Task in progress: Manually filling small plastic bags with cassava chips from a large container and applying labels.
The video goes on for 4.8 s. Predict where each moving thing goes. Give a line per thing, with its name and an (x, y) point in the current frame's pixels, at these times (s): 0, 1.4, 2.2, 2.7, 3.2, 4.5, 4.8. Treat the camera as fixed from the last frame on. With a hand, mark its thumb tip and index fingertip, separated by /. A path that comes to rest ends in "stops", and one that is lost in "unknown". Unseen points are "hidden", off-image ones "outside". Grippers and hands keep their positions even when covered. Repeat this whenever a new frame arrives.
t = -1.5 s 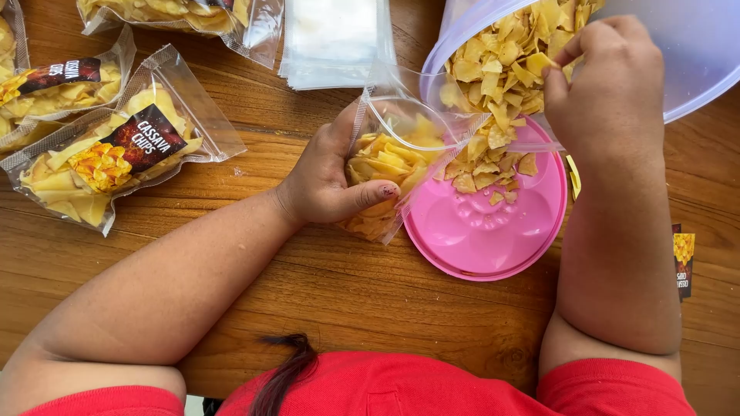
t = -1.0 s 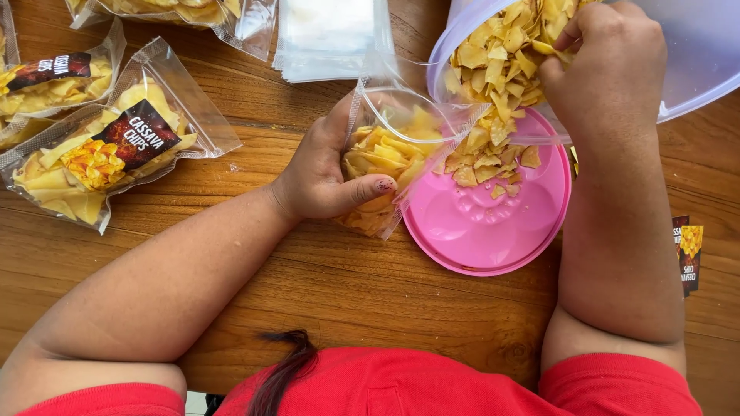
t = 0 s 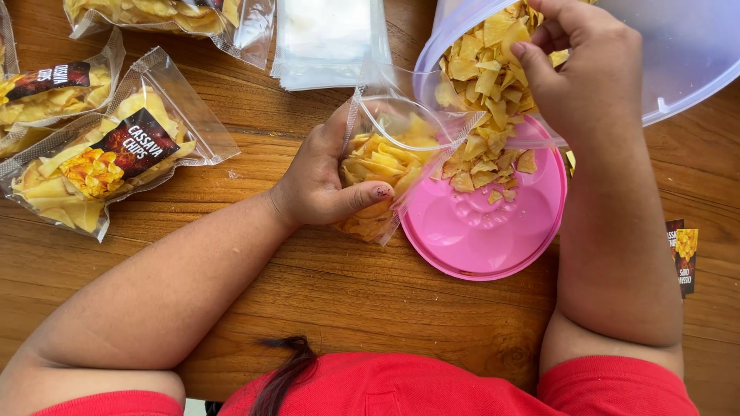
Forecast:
clear unlabeled zip bag of chips: (391, 162) (389, 162) (389, 162) (389, 162) (388, 164) (428, 202) (423, 202)
yellow cassava chip: hidden (553, 65) (547, 38) hidden hidden hidden hidden
left hand: (387, 191)/(393, 114) (385, 190)/(389, 108) (385, 190)/(390, 107) (385, 190)/(393, 111) (387, 191)/(395, 115) (437, 242)/(431, 163) (435, 242)/(433, 166)
right hand: (519, 44)/(524, 7) (567, 74)/(563, 57) (551, 45)/(568, 41) (513, 70)/(538, 48) (522, 63)/(527, 44) (440, 177)/(475, 171) (458, 176)/(459, 176)

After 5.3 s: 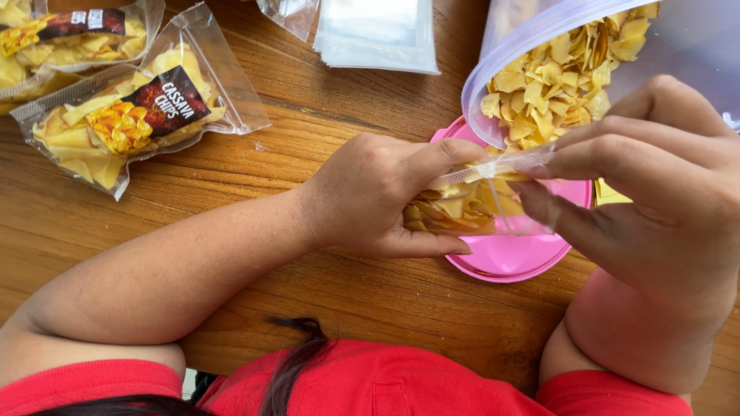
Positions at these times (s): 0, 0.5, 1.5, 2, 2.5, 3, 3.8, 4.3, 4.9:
clear unlabeled zip bag of chips: (468, 196) (464, 198) (436, 202) (441, 188) stops
left hand: (470, 246)/(489, 156) (465, 249)/(483, 149) (448, 245)/(467, 134) (441, 232)/(467, 131) (444, 230)/(471, 137) (440, 230)/(468, 133) (441, 231)/(466, 131) (438, 230)/(461, 128) (436, 231)/(462, 134)
right hand: (505, 179)/(555, 173) (477, 169)/(514, 196) (484, 161)/(509, 186) (565, 63)/(597, 16) (620, 15)/(642, 16) (569, 61)/(595, 7) (595, 58)/(608, 7) (595, 5)/outside (546, 88)/(570, 54)

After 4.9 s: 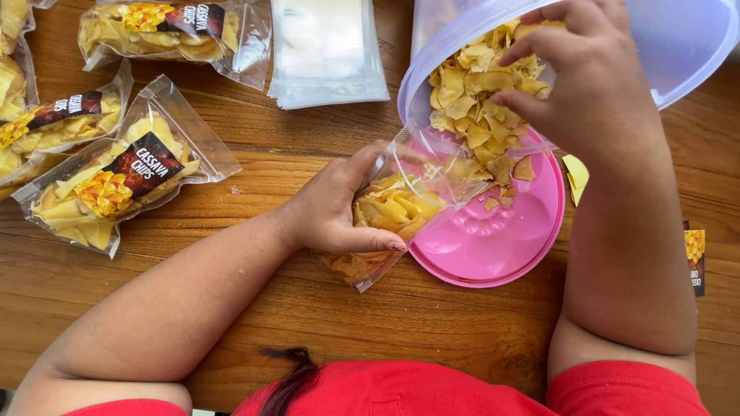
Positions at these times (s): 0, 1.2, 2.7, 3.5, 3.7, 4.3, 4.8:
clear unlabeled zip bag of chips: (397, 208) (414, 222) (408, 232) (426, 223) stops
left hand: (400, 248)/(412, 154) (424, 262)/(413, 184) (424, 280)/(421, 189) (413, 283)/(415, 187) stops
right hand: (494, 96)/(508, 62) (437, 203)/(455, 211) (409, 204)/(426, 203) (516, 58)/(496, 42) (519, 20)/(530, 34) (506, 50)/(513, 36) (539, 9)/(582, 60)

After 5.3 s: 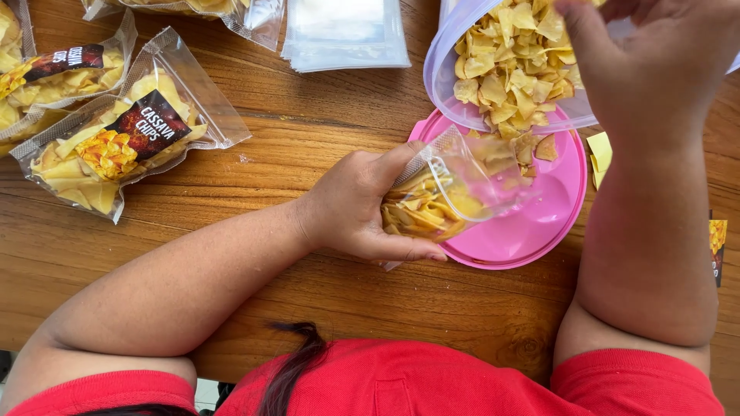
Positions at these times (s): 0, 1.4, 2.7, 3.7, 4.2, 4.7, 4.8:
clear unlabeled zip bag of chips: (444, 194) (448, 195) (449, 203) (459, 219) (459, 219) (453, 194) (454, 196)
yellow cassava chip: hidden hidden hidden hidden hidden (571, 42) (553, 38)
left hand: (436, 258)/(436, 161) (454, 236)/(440, 161) (457, 253)/(454, 157) (442, 275)/(457, 180) (442, 272)/(454, 176) (442, 255)/(440, 154) (444, 257)/(442, 157)
right hand: (548, 0)/(584, 11) (480, 153)/(499, 202) (463, 183)/(474, 187) (501, 28)/(533, 11) (499, 25)/(504, 26) (588, 41)/(592, 37) (587, 36)/(583, 26)

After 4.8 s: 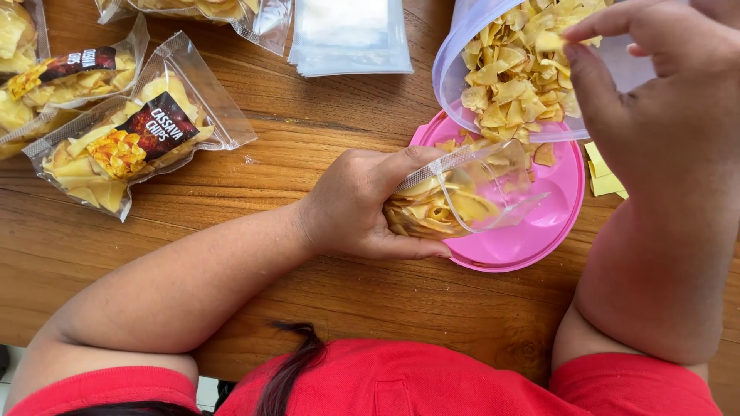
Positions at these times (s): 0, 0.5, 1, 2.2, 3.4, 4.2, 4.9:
clear unlabeled zip bag of chips: (453, 194) (451, 201) (434, 196) (447, 201) stops
yellow cassava chip: (550, 43) (539, 196) hidden hidden hidden hidden hidden
right hand: (583, 41)/(579, 31) (581, 207)/(567, 203) (448, 161)/(456, 176) (560, 50)/(546, 13) (573, 2)/outside (491, 35)/outside (524, 25)/outside

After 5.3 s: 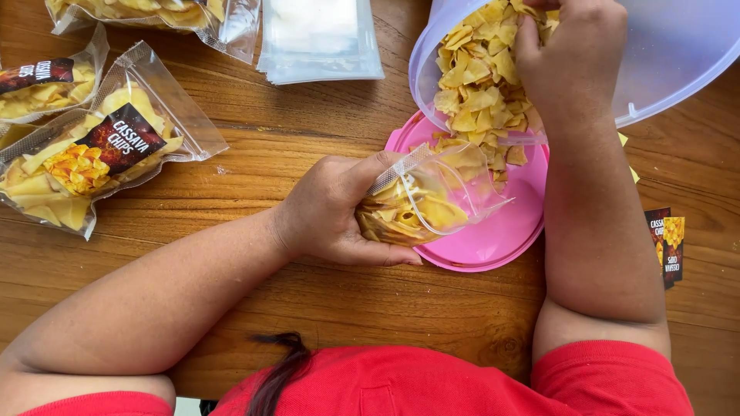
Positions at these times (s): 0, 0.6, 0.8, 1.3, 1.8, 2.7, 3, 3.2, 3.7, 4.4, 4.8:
yellow cassava chip: hidden hidden (528, 1) (526, 4) (529, 103) hidden hidden hidden hidden hidden hidden
left hand: (412, 262)/(411, 160) (415, 263)/(414, 163) (415, 263)/(415, 163) (416, 263)/(415, 161) (420, 245)/(411, 155) (432, 242)/(414, 158) (438, 250)/(423, 173) (432, 247)/(422, 179) (434, 241)/(408, 167) (433, 240)/(405, 166) (436, 232)/(409, 159)
right hand: (533, 15)/(536, 9) outside/(552, 0) (522, 5)/outside (537, 4)/outside (545, 106)/(572, 73) (434, 152)/(469, 179) (480, 141)/(508, 205) (473, 143)/(493, 225) (448, 145)/(481, 206) (438, 154)/(483, 214) (471, 187)/(440, 171)

